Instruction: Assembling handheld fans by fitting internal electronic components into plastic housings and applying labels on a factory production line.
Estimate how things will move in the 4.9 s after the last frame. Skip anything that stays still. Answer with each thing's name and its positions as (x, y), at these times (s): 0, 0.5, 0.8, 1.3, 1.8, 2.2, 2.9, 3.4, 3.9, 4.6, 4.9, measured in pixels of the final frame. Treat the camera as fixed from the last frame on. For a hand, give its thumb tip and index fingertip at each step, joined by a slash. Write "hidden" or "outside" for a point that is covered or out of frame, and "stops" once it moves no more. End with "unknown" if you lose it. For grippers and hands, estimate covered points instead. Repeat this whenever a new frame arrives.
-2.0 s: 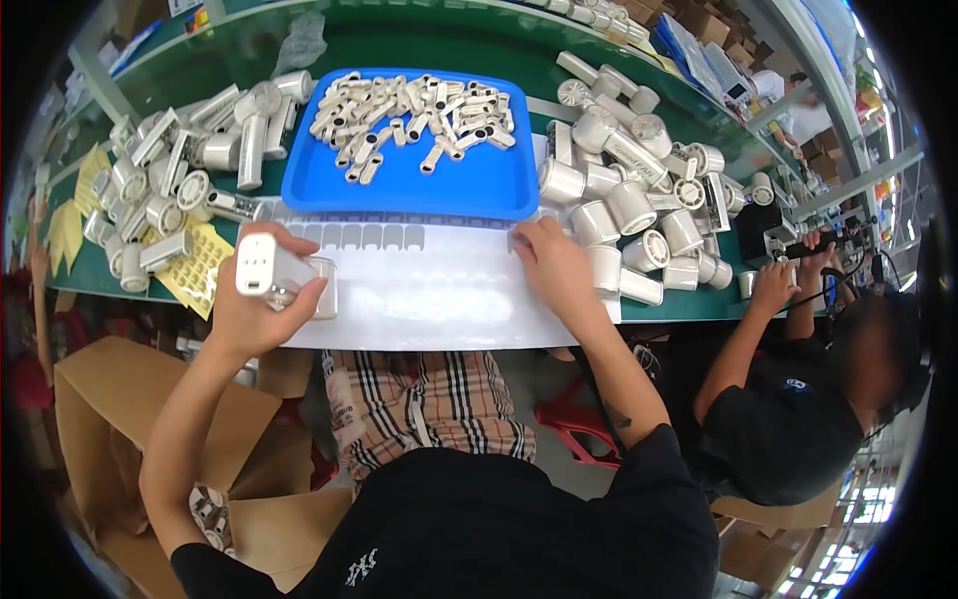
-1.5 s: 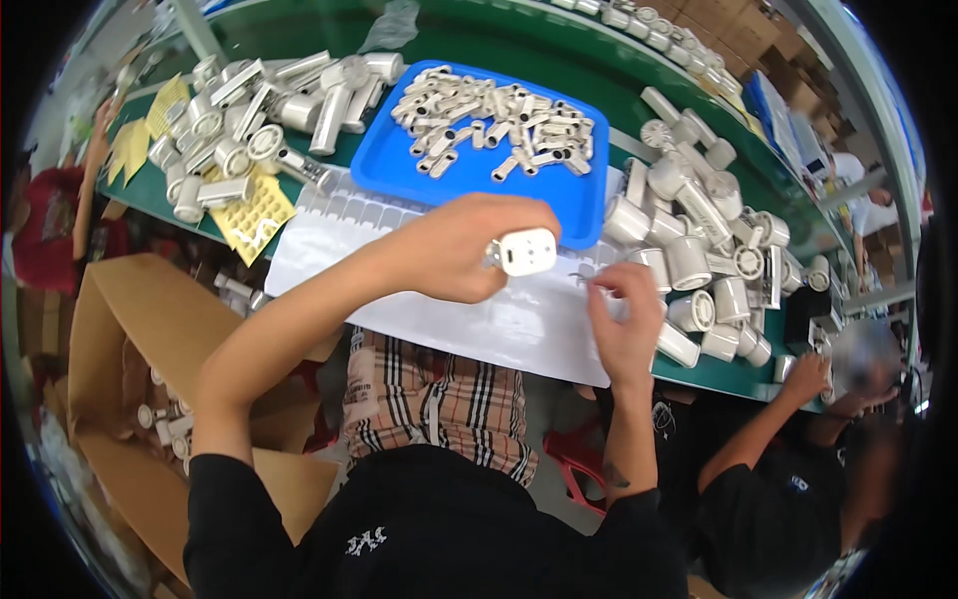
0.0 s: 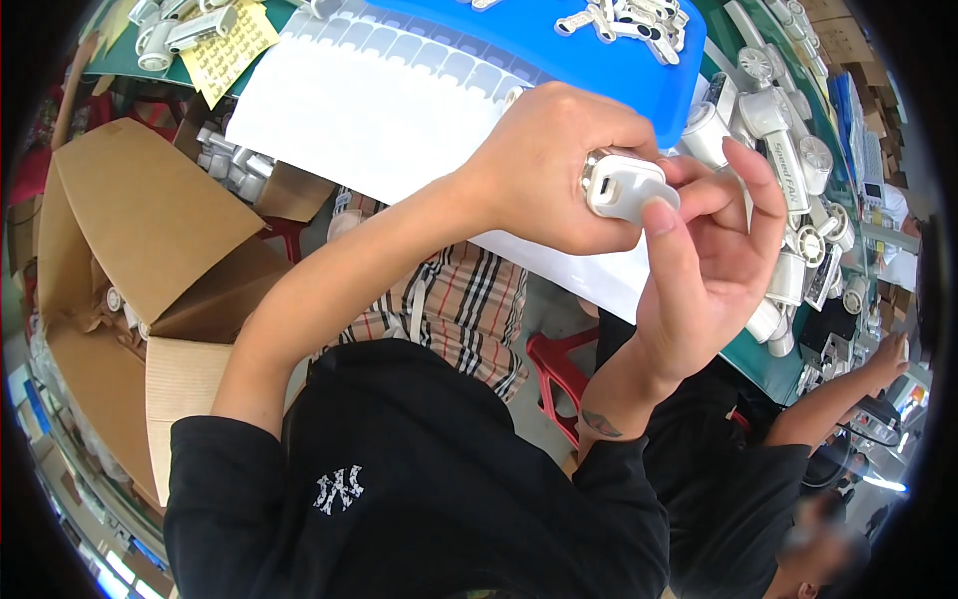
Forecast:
white handheld fan: (617, 184) (620, 184) (621, 183) (608, 184) (632, 22) outside outside hidden hidden hidden hidden
white handheld fan: (789, 277) (789, 277) (789, 277) (789, 277) (789, 277) (789, 277) (789, 277) (789, 277) (789, 277) (790, 205) (848, 190)
gray label sticker: (635, 192) (631, 188) (631, 188) (615, 186) (631, 12) outside outside hidden hidden hidden hidden
left hand: (624, 223)/(638, 173) (624, 222)/(639, 175) (624, 222)/(636, 173) (599, 222)/(618, 179) (750, 71)/(661, 68) outside outside unknown
right hand: (651, 213)/(732, 136) (645, 207)/(730, 135) (643, 206)/(730, 136) (631, 185)/(670, 127) (620, 206)/(632, 168) (568, 239)/(579, 212) (565, 237)/(575, 211) (596, 234)/(595, 218) (670, 262)/(686, 240) (761, 233)/(796, 175) (740, 230)/(797, 107)

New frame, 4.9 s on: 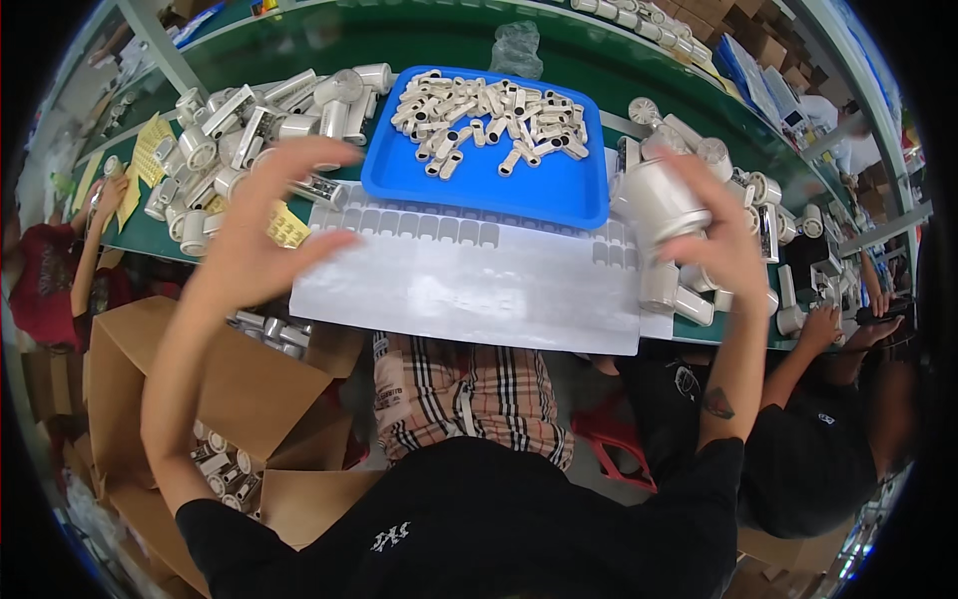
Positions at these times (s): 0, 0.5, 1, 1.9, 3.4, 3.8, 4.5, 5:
white handheld fan: (663, 202) (488, 267) (483, 261) (497, 260) (490, 261) (493, 289) (497, 275) (502, 281)
small white switch panel: hidden (507, 168) (513, 206) (524, 253) (502, 255) (492, 299) (488, 282) (494, 287)
left hand: (341, 236)/(345, 156) (459, 293)/(471, 229) (457, 291)/(447, 229) (484, 278)/(498, 250) (479, 274)/(494, 249) (475, 297)/(486, 268) (483, 288)/(481, 251) (489, 289)/(482, 267)
right hand: (647, 257)/(651, 149) (513, 165)/(504, 157) (533, 215)/(514, 198) (528, 247)/(529, 238) (525, 266)/(517, 251) (505, 307)/(502, 260) (497, 295)/(499, 250) (499, 294)/(501, 251)

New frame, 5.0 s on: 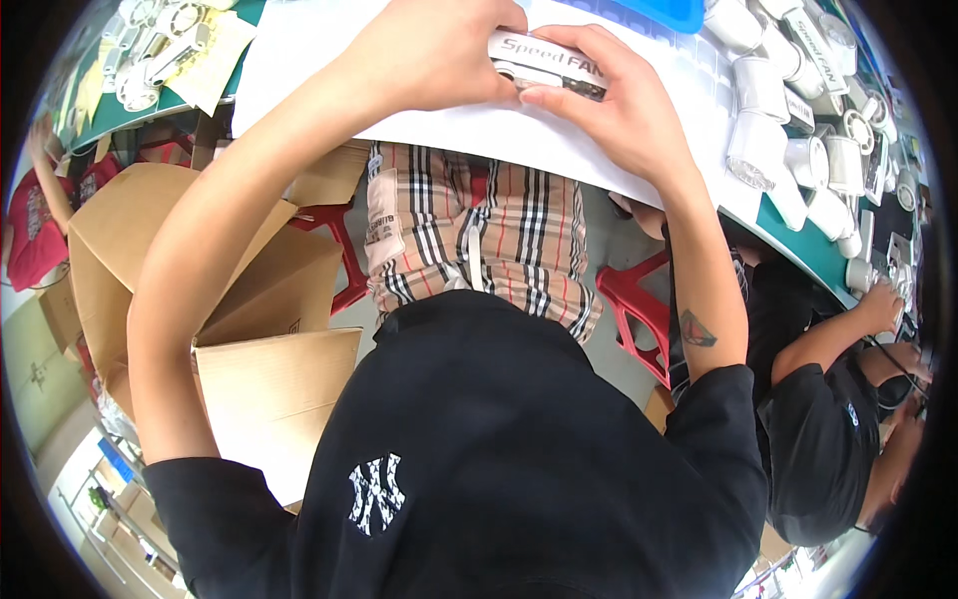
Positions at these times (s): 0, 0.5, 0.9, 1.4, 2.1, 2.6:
white handheld fan: (539, 63) outside outside (635, 24) (625, 82) (620, 78)
small white switch panel: (525, 75) outside hidden hidden hidden hidden
gray label sticker: hidden hidden hidden hidden (666, 78) (642, 68)
right hand: (533, 86)/(542, 29) (699, 90)/(693, 62) (691, 87)/(688, 69) (692, 85)/(692, 72) (682, 94)/outside (665, 85)/outside

